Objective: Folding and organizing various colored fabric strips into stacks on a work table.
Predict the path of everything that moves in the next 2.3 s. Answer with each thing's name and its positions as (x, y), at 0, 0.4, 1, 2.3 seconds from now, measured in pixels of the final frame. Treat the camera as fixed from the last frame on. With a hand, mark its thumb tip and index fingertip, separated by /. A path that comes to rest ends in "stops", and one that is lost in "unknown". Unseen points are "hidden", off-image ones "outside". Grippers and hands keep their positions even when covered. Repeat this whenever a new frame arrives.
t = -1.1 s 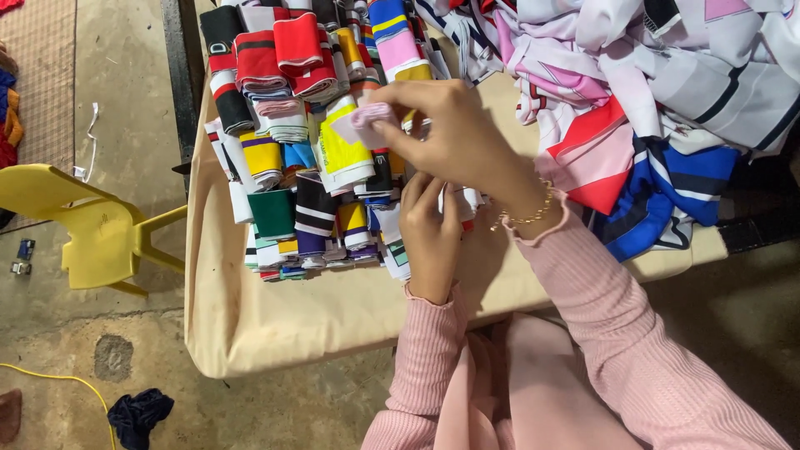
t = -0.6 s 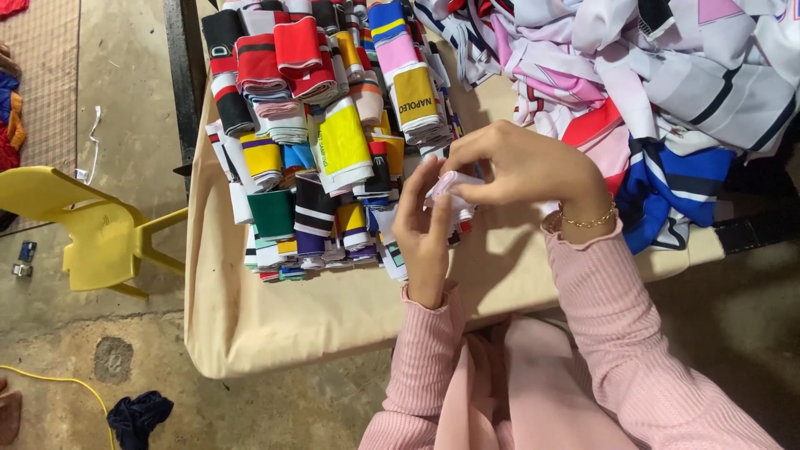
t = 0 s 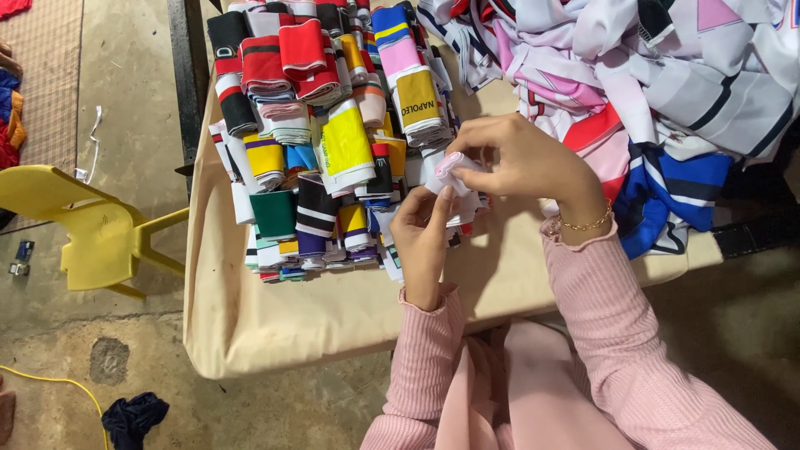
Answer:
pale pink-white folded fabric strip: (451, 172) (450, 170) (433, 176) (446, 168)
left hand: (451, 191)/(447, 181) (446, 189)/(443, 180) (418, 185)/(419, 167) (427, 189)/(428, 161)
right hand: (460, 172)/(451, 164) (450, 171)/(441, 154) (436, 200)/(420, 166) (454, 161)/(456, 151)

